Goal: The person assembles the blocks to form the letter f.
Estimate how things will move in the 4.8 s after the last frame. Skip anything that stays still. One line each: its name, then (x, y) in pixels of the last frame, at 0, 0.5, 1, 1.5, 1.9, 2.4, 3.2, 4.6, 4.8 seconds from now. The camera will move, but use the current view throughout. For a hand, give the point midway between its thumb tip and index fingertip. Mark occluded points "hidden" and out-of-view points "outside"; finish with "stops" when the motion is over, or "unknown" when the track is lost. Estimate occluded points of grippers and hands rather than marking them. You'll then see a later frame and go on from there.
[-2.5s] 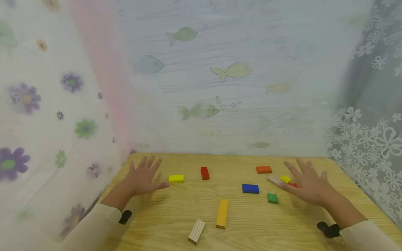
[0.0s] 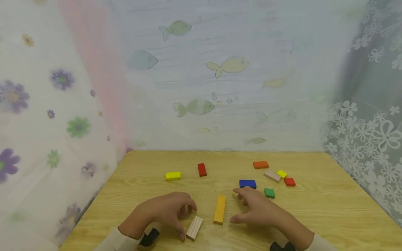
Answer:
striped natural wood block: (195, 227) (195, 227) (195, 227) (195, 227) (198, 228) (204, 230) (212, 232) (220, 235) (220, 236)
left hand: (190, 224) (190, 226) (191, 227) (190, 227) (193, 228) (199, 232) (206, 235) (214, 240) (213, 243)
right hand: (229, 203) (223, 207) stops

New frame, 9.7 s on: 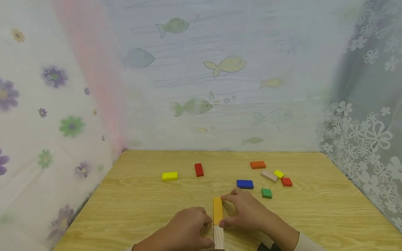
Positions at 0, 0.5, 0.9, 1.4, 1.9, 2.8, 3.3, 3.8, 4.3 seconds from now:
left hand: (212, 238) (207, 221) (203, 206) (199, 199) (197, 186) (195, 173) stops

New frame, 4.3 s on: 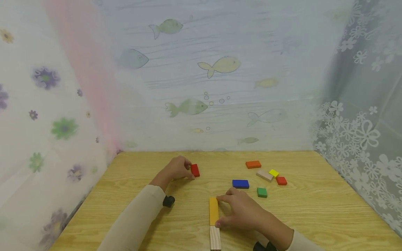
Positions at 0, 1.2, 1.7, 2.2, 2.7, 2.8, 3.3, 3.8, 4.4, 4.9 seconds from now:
red rectangular block: (195, 170) (197, 171) (201, 171) (205, 174) (208, 178) (210, 179) (212, 184) (212, 186) stops
left hand: (192, 171) (194, 172) (197, 173) (201, 175) (205, 179) (206, 180) (209, 185) (208, 188) stops

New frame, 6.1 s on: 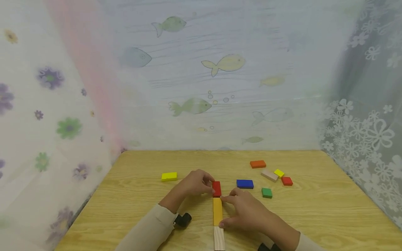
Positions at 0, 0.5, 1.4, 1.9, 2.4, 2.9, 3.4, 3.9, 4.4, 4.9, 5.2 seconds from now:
right hand: (217, 212) (217, 212) (217, 212) (217, 212) (216, 211) (216, 211) (216, 211) (216, 210) (216, 211) (216, 210) (221, 194)

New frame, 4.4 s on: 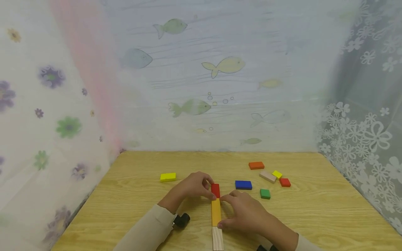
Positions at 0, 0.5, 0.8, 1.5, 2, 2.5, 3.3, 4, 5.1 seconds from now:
blue rectangular block: (243, 185) (243, 185) (243, 185) (243, 185) (243, 185) (243, 185) (241, 185) (238, 182) (233, 185)
right hand: (217, 213) (216, 212) (221, 197) (235, 180) (241, 184) (242, 186) (240, 185) (237, 184) (232, 186)

